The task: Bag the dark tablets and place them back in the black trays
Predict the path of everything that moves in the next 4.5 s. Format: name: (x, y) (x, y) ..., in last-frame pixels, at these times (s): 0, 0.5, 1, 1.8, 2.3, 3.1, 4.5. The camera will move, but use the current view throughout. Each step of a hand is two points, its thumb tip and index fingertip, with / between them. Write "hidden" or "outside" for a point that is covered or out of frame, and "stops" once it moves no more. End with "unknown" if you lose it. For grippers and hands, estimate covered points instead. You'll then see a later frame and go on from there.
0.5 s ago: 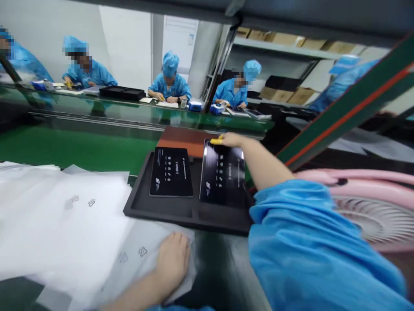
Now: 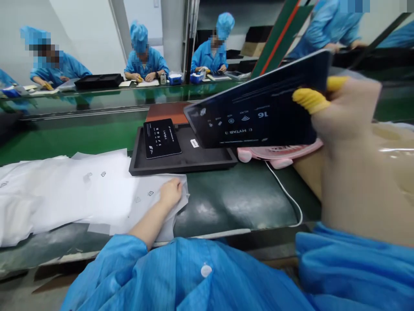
dark tablet: (259, 108) (217, 175) (206, 190) (197, 171) (190, 158) (190, 163) (203, 139)
translucent plastic bag: (155, 203) (152, 206) (163, 200) (177, 177) (194, 160) (190, 163) (203, 139)
left hand: (181, 184)/(180, 188) (164, 175)/(163, 182) (175, 164)/(175, 172) (223, 181)/(222, 186) (174, 161)/(168, 157) (177, 166)/(173, 163) (147, 204)/(142, 191)
right hand: (282, 99)/(281, 100) (252, 171)/(246, 171) (225, 188)/(223, 192) unknown

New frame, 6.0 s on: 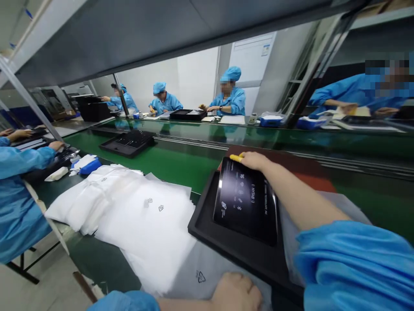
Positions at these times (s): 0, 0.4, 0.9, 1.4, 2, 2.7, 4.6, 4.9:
dark tablet: (247, 199) (279, 220) outside hidden outside hidden (231, 204) (264, 167)
translucent plastic bag: (210, 281) (204, 285) outside outside outside (234, 306) (231, 203) (264, 167)
left hand: outside/(258, 306) (260, 307)/(249, 292) (230, 301)/outside (202, 263)/(200, 272) outside unknown
right hand: (235, 161)/(240, 162) (264, 194)/(277, 181) unknown

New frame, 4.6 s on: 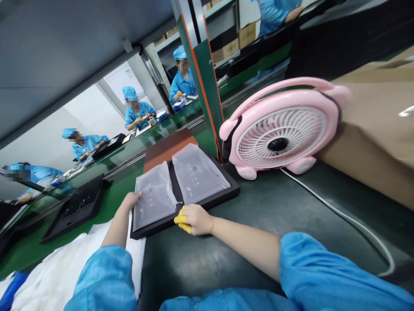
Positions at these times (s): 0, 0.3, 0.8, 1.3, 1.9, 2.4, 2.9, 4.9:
dark tablet: (155, 194) (154, 159) stops
translucent plastic bag: (155, 194) (154, 159) stops
black tray: (179, 188) (177, 190) (170, 160) (171, 152) stops
left hand: (142, 189)/(140, 191) (173, 216)/(170, 214) (168, 179)/(165, 179) (171, 167)/(168, 167) (168, 212)/(166, 200) (132, 263)/(128, 253) (122, 261)/(125, 248) (94, 288)/(91, 290)
right hand: (177, 225)/(174, 224) (181, 240)/(176, 236) (181, 227)/(175, 223) (181, 226)/(176, 223) (181, 226)/(177, 224) (178, 222)/(176, 222) (179, 216)/(176, 215) (122, 273)/(114, 255)

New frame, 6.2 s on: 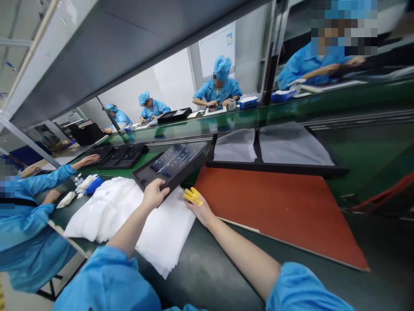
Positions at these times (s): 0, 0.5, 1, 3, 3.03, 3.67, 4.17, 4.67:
dark tablet: (166, 158) (196, 177) (232, 199) (230, 204) stops
dark tablet: (184, 162) (232, 197) (319, 227) (372, 234) (381, 236) (311, 273) (324, 272) (255, 288)
translucent plastic bag: hidden hidden (150, 220) (155, 198) (157, 198) (189, 245) (198, 245) (213, 245)
black tray: (171, 168) (206, 216) (276, 257) (270, 258) stops
right hand: (189, 195)/(185, 190) (244, 220)/(241, 216) (360, 232)/(350, 215) (324, 195)/(347, 173) (331, 199)/(358, 175) (403, 307)/(399, 288) outside/(405, 290) outside/(308, 309)

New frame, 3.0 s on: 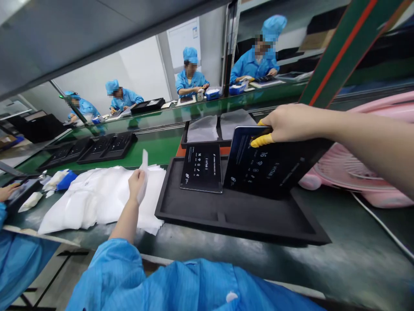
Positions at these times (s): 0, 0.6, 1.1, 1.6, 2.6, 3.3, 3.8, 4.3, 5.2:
dark tablet: (202, 168) (202, 168) (202, 168) (202, 168) (202, 168) (202, 168) (202, 168) (202, 168) (205, 157)
dark tablet: (273, 162) (236, 183) (242, 182) (209, 199) (220, 169) (260, 174) (265, 184) (253, 191) (262, 191)
translucent plastic bag: (143, 175) (173, 204) (179, 202) (189, 194) (217, 170) (262, 174) (266, 184) (256, 193) (264, 193)
left hand: (143, 173)/(145, 177) (187, 192)/(187, 194) (189, 190)/(188, 195) unknown
right hand: (253, 148)/(266, 133) (273, 184)/(275, 181) (277, 184)/(277, 181) (238, 204)/(241, 205) (249, 172)/(249, 173) (328, 135)/(337, 132) (226, 144)/(226, 138) (215, 121)/(218, 116) (192, 145)/(201, 140)

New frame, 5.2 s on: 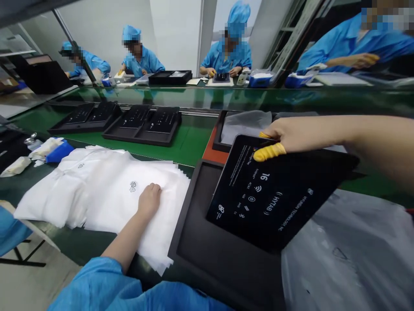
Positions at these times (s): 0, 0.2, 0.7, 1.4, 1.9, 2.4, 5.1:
dark tablet: (275, 190) (293, 204) hidden (265, 267) (304, 234) (220, 223) (259, 121)
translucent plastic bag: (146, 199) (146, 199) (142, 201) (201, 208) (230, 163) (257, 271) (259, 121)
left hand: (159, 190)/(160, 193) (156, 189)/(158, 191) (144, 184)/(147, 187) (205, 184)/(197, 191) (214, 214)/(211, 222) (360, 298)/(344, 307) (218, 129)/(215, 133)
right hand: (252, 160)/(271, 155) (265, 182)/(279, 175) unknown

